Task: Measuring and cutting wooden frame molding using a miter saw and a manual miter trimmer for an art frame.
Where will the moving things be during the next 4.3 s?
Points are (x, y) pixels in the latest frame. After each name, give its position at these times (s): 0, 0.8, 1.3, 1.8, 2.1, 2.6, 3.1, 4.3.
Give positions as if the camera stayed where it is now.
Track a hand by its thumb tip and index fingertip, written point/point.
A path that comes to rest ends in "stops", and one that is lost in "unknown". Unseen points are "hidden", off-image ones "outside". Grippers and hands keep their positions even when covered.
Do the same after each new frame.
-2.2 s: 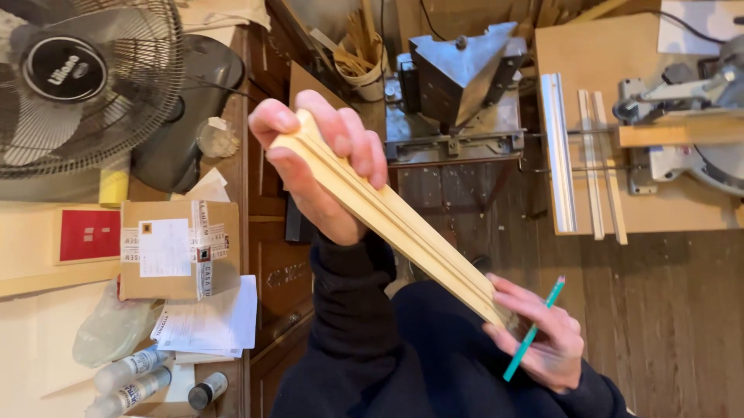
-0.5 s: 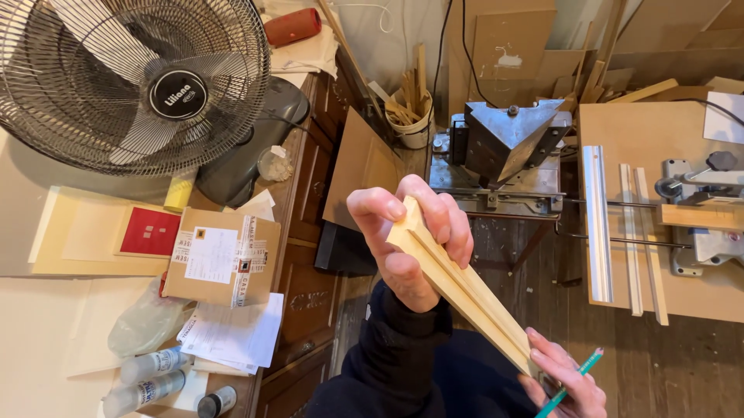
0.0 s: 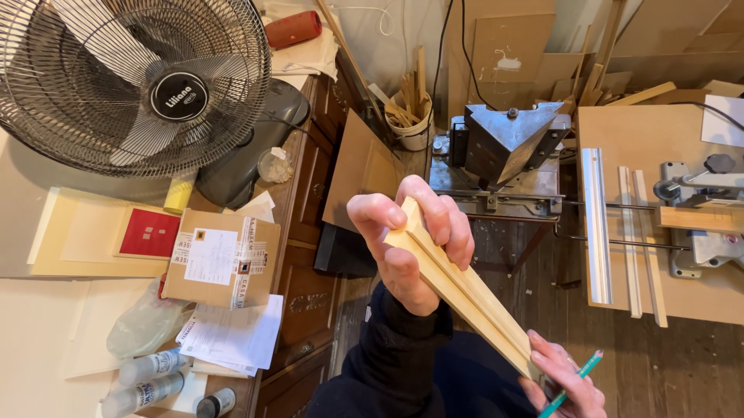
green pencil: (570, 387) (568, 388) (569, 389) (561, 391) (575, 402) (576, 405) (577, 407) (585, 384)
short wooden molding piece: (456, 298) (454, 304) (454, 306) (423, 271) (417, 266) (408, 267) (398, 278) (459, 301)
long wooden molding strip: (514, 331) (512, 334) (514, 336) (518, 328) (540, 340) (540, 342) (537, 344) (526, 335)
left hand: (397, 262)/(399, 219) (383, 274)/(399, 224) (386, 272)/(402, 224) (345, 208)/(376, 182) (294, 183)/(344, 163) (274, 189)/(325, 166) (259, 214)/(310, 184) (359, 272)/(373, 218)
right hand: (520, 376)/(538, 351) (517, 380)/(531, 357) (517, 378)/(532, 356) (520, 378)/(533, 347) (525, 386)/(543, 357) (523, 389)/(540, 360) (524, 392)/(542, 364) (539, 366)/(553, 352)

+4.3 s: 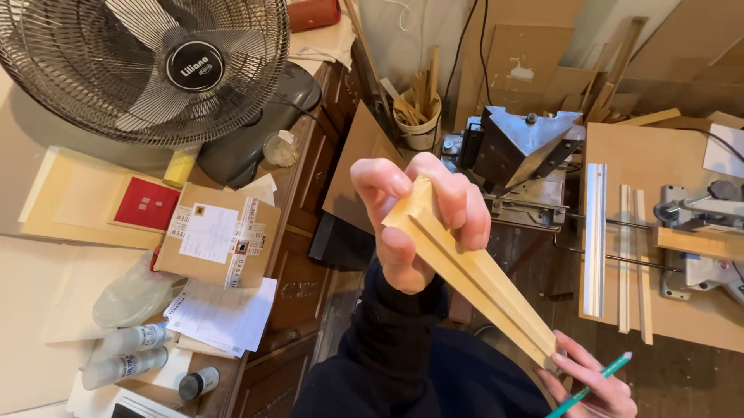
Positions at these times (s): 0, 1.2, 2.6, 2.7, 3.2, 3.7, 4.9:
green pencil: (588, 388) (600, 388) (576, 376) (571, 363) (587, 353) (605, 361) (603, 374)
short wooden molding piece: (471, 290) (470, 290) (406, 199) (408, 170) (425, 155) (455, 135) (433, 134)
long wooden molding strip: (537, 329) (542, 332) (523, 313) (531, 300) (540, 296) (550, 285) (564, 293)
left hand: (385, 239)/(401, 189) (387, 241)/(404, 204) (504, 282)/(519, 188) (532, 332)/(548, 254) (550, 332)/(551, 279) (556, 323)/(557, 277) (499, 225)/(501, 197)
right hand: (542, 367)/(557, 353) (548, 371)/(561, 355) (529, 358)/(545, 334) (528, 349)/(543, 321) (541, 336)/(563, 294) (539, 347)/(587, 299) (577, 336)/(600, 336)

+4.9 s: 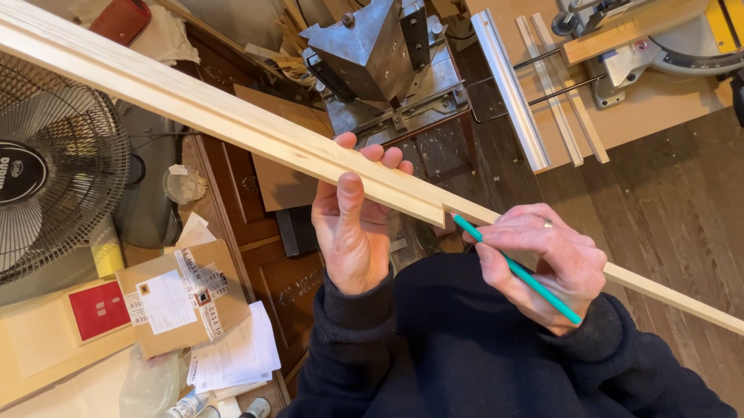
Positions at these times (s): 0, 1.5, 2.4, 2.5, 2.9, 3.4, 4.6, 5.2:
green pencil: (515, 268) (507, 259) (544, 232) (540, 219) (578, 239) outside (719, 205) (455, 149)
short wooden molding piece: (215, 125) (220, 121) (227, 119) (231, 120) (285, 89) (560, 121) (543, 105) (543, 105)
long wooden molding strip: (453, 203) (459, 201) (468, 197) (469, 198) (518, 199) outside (562, 152) (423, 144)
left hand: (348, 178)/(349, 138) (356, 174)/(356, 138) (358, 166)/(356, 135) (361, 167)/(358, 136) (427, 161)/(425, 123) (574, 159)/(573, 157) (472, 141)/(488, 106) (323, 172)/(322, 162)
right hand: (481, 241)/(497, 233) (476, 232)/(494, 226) (510, 218)/(509, 191) (504, 217)/(507, 188) (532, 233)/(546, 212) outside (674, 197)/(676, 170) (446, 152)/(437, 137)

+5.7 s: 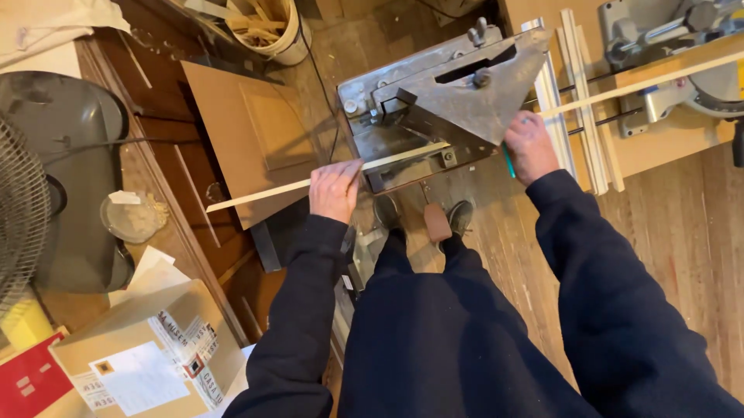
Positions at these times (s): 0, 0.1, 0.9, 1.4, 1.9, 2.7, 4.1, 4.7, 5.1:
green pencil: (508, 160) (511, 158) hidden hidden hidden hidden hidden hidden (497, 146)
long wooden molding strip: (436, 147) (433, 146) (414, 161) (408, 169) (412, 167) (411, 166) (412, 163) (406, 170) (400, 168)
left hand: (359, 174)/(359, 162) (360, 173)/(361, 161) (381, 183)/(374, 163) (388, 182)/(384, 163) (392, 184)/(389, 162) (397, 182)/(390, 164) (389, 182)/(391, 157) (393, 181)/(395, 156) (388, 181)/(389, 157)
right hand: (502, 143)/(499, 136) (507, 140)/(497, 132) (510, 139)/(510, 126) (498, 131)/(498, 125) (469, 129)/(456, 135) (506, 121)/(509, 121) (503, 117)/(509, 110) (518, 118)/(512, 118) (486, 128)/(497, 112)

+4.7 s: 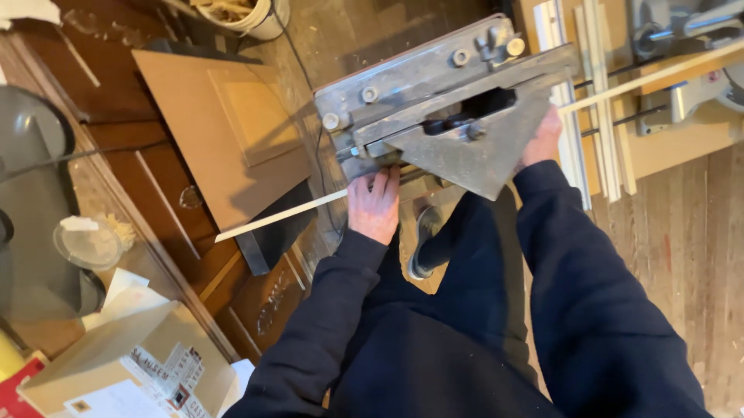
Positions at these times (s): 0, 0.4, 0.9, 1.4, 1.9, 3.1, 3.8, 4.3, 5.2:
green pencil: hidden (511, 143) (511, 142) (510, 142) (536, 119) hidden hidden hidden hidden
long wooden molding strip: (407, 174) (400, 173) (333, 197) (404, 177) (499, 137) (414, 167) (411, 175) (409, 169) (344, 200)
right hand: (534, 107)/(527, 106) (499, 121)/(512, 102) (518, 111)/(521, 109) (511, 116)/(513, 119) (514, 121)/(521, 117) (543, 83)/(538, 83) (543, 86)/(536, 84) (562, 82)/(537, 82) (540, 85)/(533, 86)

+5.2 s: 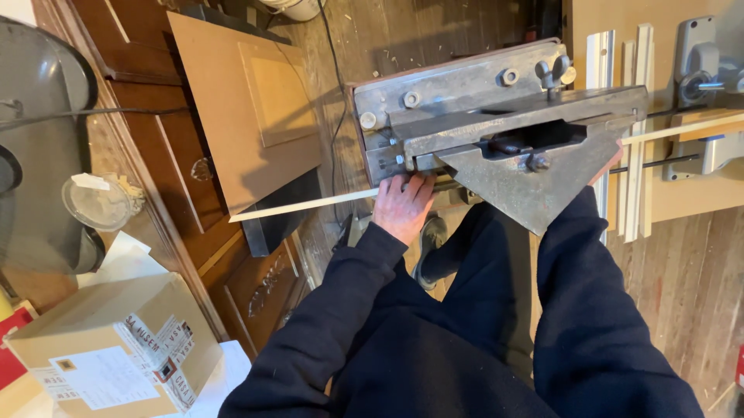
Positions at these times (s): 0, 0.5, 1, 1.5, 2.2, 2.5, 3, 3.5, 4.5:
green pencil: hidden (589, 151) hidden hidden (590, 136) hidden hidden hidden (590, 136)
long wooden molding strip: (366, 194) (448, 181) (444, 179) (443, 177) (366, 184) (445, 178) (444, 175) (445, 175) (362, 184)
right hand: (595, 115)/(586, 114) (596, 123)/(594, 110) (622, 117)/(599, 102) (620, 119)/(594, 105) (592, 118)/(597, 112) (616, 110)/(594, 99) (617, 110)/(594, 96) (615, 114)/(593, 101) (619, 106)/(606, 98)

